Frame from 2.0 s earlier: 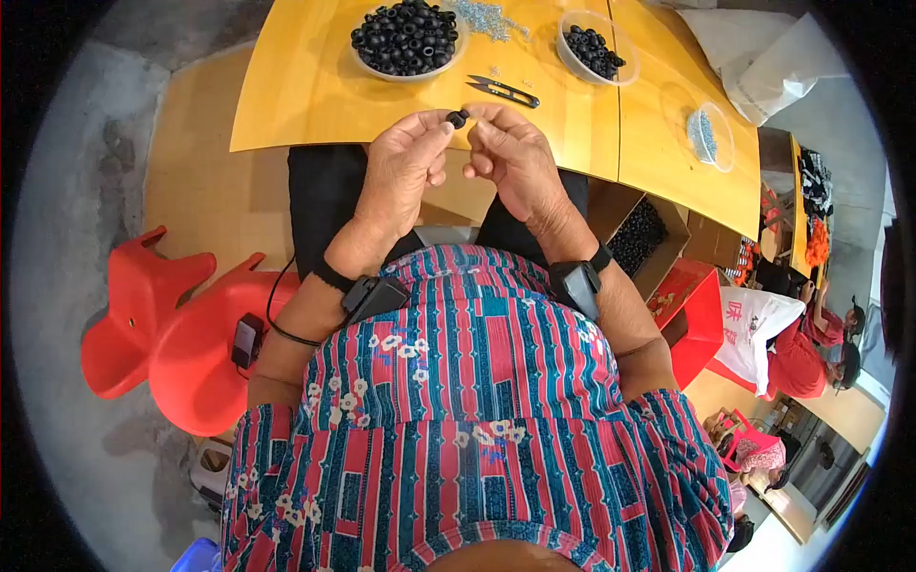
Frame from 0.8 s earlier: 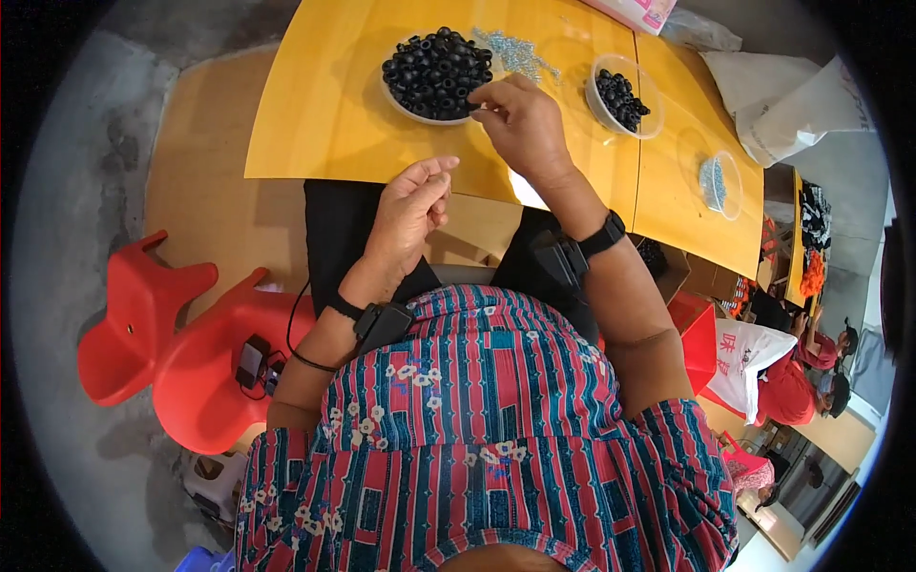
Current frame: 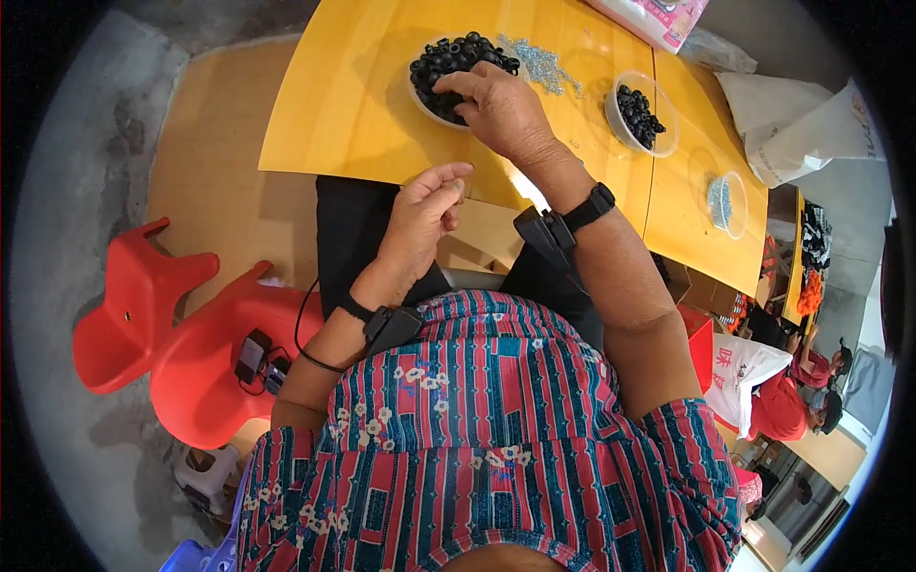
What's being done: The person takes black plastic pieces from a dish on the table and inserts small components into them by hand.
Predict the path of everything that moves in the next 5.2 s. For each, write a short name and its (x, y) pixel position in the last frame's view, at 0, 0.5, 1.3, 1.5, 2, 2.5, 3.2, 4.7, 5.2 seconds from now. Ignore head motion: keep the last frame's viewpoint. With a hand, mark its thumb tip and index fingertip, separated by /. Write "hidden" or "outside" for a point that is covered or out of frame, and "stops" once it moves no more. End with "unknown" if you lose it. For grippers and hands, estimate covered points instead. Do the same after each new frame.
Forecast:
left hand: (459, 184)/(468, 171) (460, 180)/(468, 169) (456, 169)/(467, 157) (454, 171)/(461, 162) (451, 172)/(460, 165) (453, 179)/(461, 166) (459, 173)/(468, 153) (451, 167)/(464, 156) (464, 172)/(479, 157)
right hand: (464, 106)/(445, 86) (461, 100)/(448, 89) (477, 184)/(477, 171) (500, 172)/(501, 162) (566, 134)/(568, 127) (566, 139)/(570, 137) (565, 126)/(572, 121) (562, 124)/(557, 114) (510, 164)/(498, 153)

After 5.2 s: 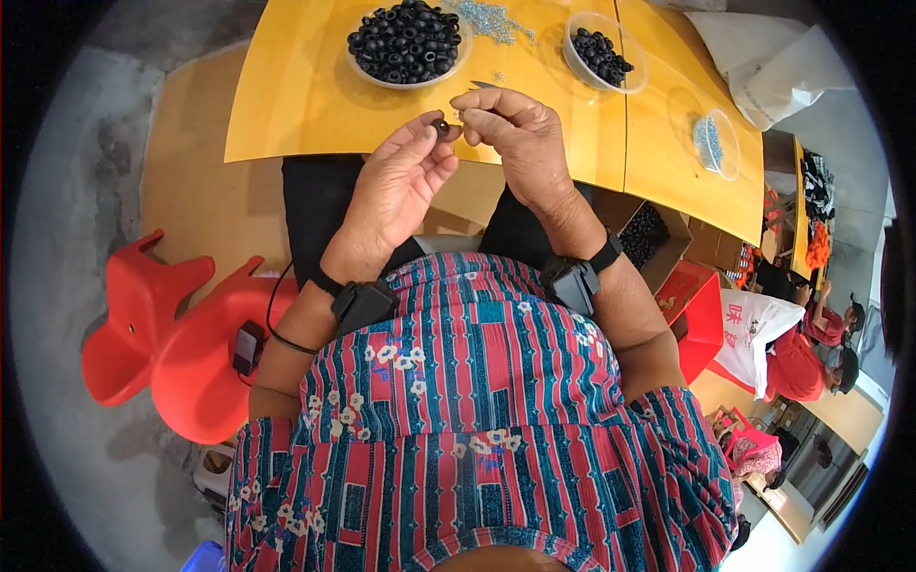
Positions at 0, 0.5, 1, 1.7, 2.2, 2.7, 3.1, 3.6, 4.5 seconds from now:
round black plastic shell: (439, 129) (440, 125) (441, 121) (436, 136) (420, 137) (432, 144) (435, 140) (434, 144) (435, 111)
small metal spring: (459, 114) (453, 118) (447, 121) (439, 134) (422, 135) (434, 142) (438, 138) (436, 142) (438, 109)
right hand: (471, 116)/(457, 108) (458, 122)/(453, 114) (452, 130)/(448, 105) (444, 142)/(440, 125) (451, 84)/(446, 74) (410, 101)/(408, 73) (408, 96)/(411, 64) (399, 98)/(403, 78) (460, 104)/(436, 102)

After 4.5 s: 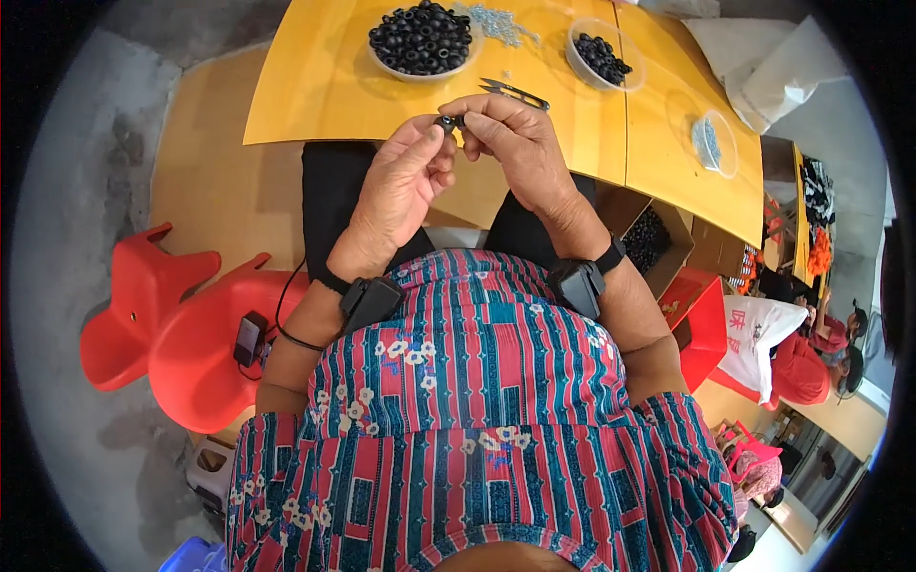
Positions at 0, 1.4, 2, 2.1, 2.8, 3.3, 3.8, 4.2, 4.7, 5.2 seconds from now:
round black plastic shell: (445, 124) (470, 121) (476, 121) (475, 121) (472, 118) (474, 117) (472, 116) (474, 115) (474, 121) (475, 123)
small metal spring: (448, 123) (474, 123) (479, 121) (480, 121) (478, 118) (480, 116) (478, 116) (480, 115) hidden hidden
small black plastic plunger: (459, 122) hidden hidden hidden (498, 109) (496, 108) (490, 112) (492, 113) (486, 119) (485, 120)
left hand: (431, 130)/(446, 123) (450, 120)/(464, 118) (456, 124)/(469, 119) (456, 122)/(468, 119) (451, 120)/(469, 120) (451, 119)/(470, 122) (451, 118)/(469, 125) (453, 121)/(468, 120) stops
right hand: (470, 118)/(446, 116) (486, 136)/(488, 126) (493, 127)/(483, 110) (498, 121)/(488, 105) (513, 109)/(495, 93) (510, 107)/(496, 96) (503, 113)/(493, 102) (505, 109)/(495, 104) (500, 115)/(492, 113) (498, 116)/(490, 114)

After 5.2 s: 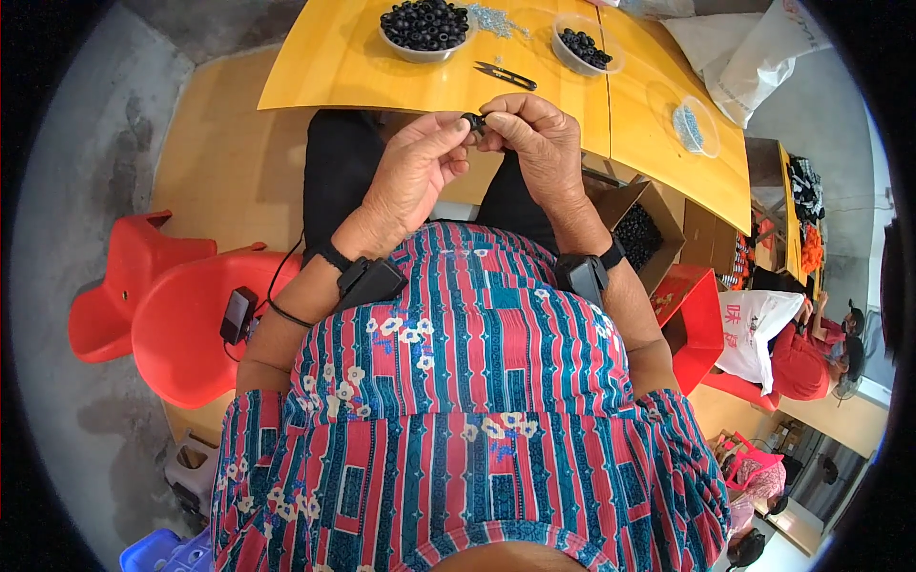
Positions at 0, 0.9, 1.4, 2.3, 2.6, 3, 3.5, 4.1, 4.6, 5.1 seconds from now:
left hand: (454, 125)/(465, 123) (459, 127)/(472, 123) (458, 123)/(469, 122) (455, 121)/(468, 113) (454, 121)/(468, 116) (455, 126)/(466, 119) (454, 127)/(465, 121) (459, 127)/(470, 120) (472, 135)/(479, 123) (470, 135)/(482, 122)
right hand: (493, 116)/(486, 115) (485, 125)/(489, 123) (490, 119)/(479, 111) (487, 118)/(476, 103) (490, 115)/(477, 104) (488, 122)/(473, 112) (485, 124)/(470, 115) (491, 128)/(478, 112) (495, 135)/(474, 97) (491, 131)/(470, 95)

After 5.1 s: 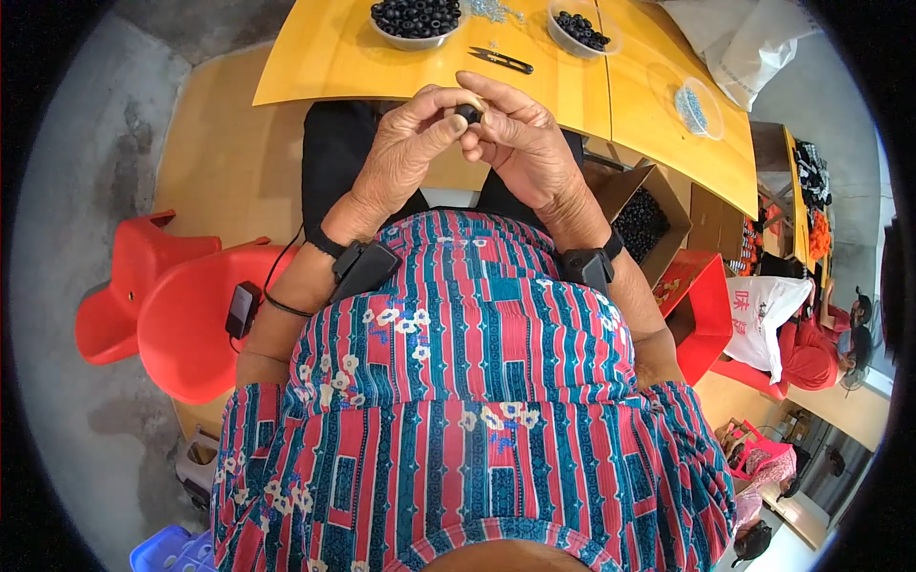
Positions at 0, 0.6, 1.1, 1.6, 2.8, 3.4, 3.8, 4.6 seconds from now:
round black plastic shell: (467, 113) (470, 112) (470, 117) (471, 116) (470, 118) (463, 112) (484, 105) (470, 117)
left hand: (468, 120)/(480, 107) (466, 123)/(472, 101) (466, 126)/(474, 106) (466, 123)/(474, 107) (488, 126)/(488, 100) (480, 115)/(478, 104) (469, 108)/(475, 89) (451, 117)/(464, 107)
right hand: (489, 116)/(467, 80) (492, 118)/(473, 79) (493, 119)/(466, 86) (486, 119)/(470, 82) (473, 131)/(466, 100) (477, 111)/(465, 89) (507, 101)/(481, 91) (476, 118)/(463, 106)

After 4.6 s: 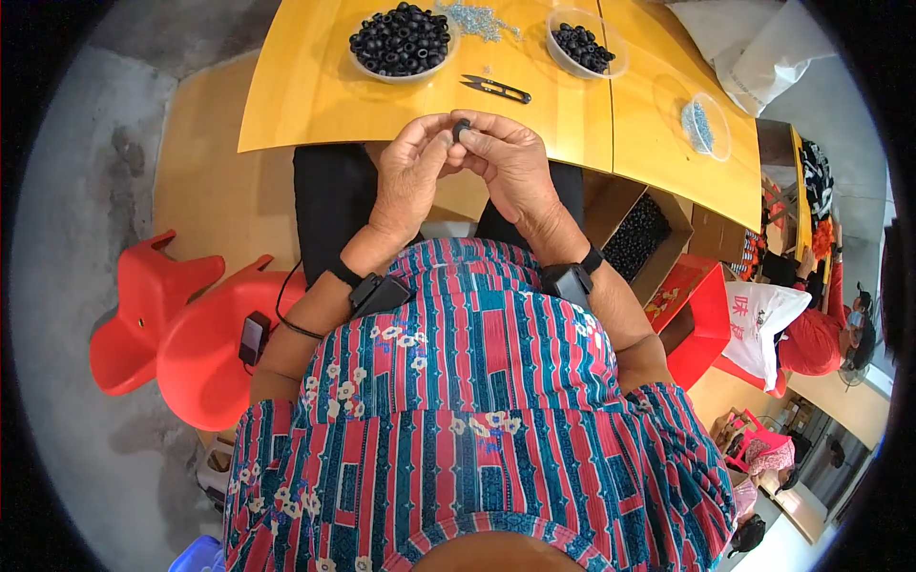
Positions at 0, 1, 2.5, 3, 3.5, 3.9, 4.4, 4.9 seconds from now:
round black plastic shell: (462, 130) (464, 133) (468, 137) (471, 143) (547, 80) hidden hidden hidden
left hand: (444, 132)/(457, 119) (449, 139)/(456, 133) (458, 141)/(465, 140) (457, 145)/(465, 149) (460, 149)/(469, 129) (432, 156)/(440, 140) stops
right hand: (468, 132)/(456, 119) (463, 144)/(456, 121) (466, 153)/(470, 119) (466, 158)/(471, 138) (550, 88)/(557, 80) (554, 57)/(556, 50) (430, 78)/(421, 62) (423, 77)/(413, 67)

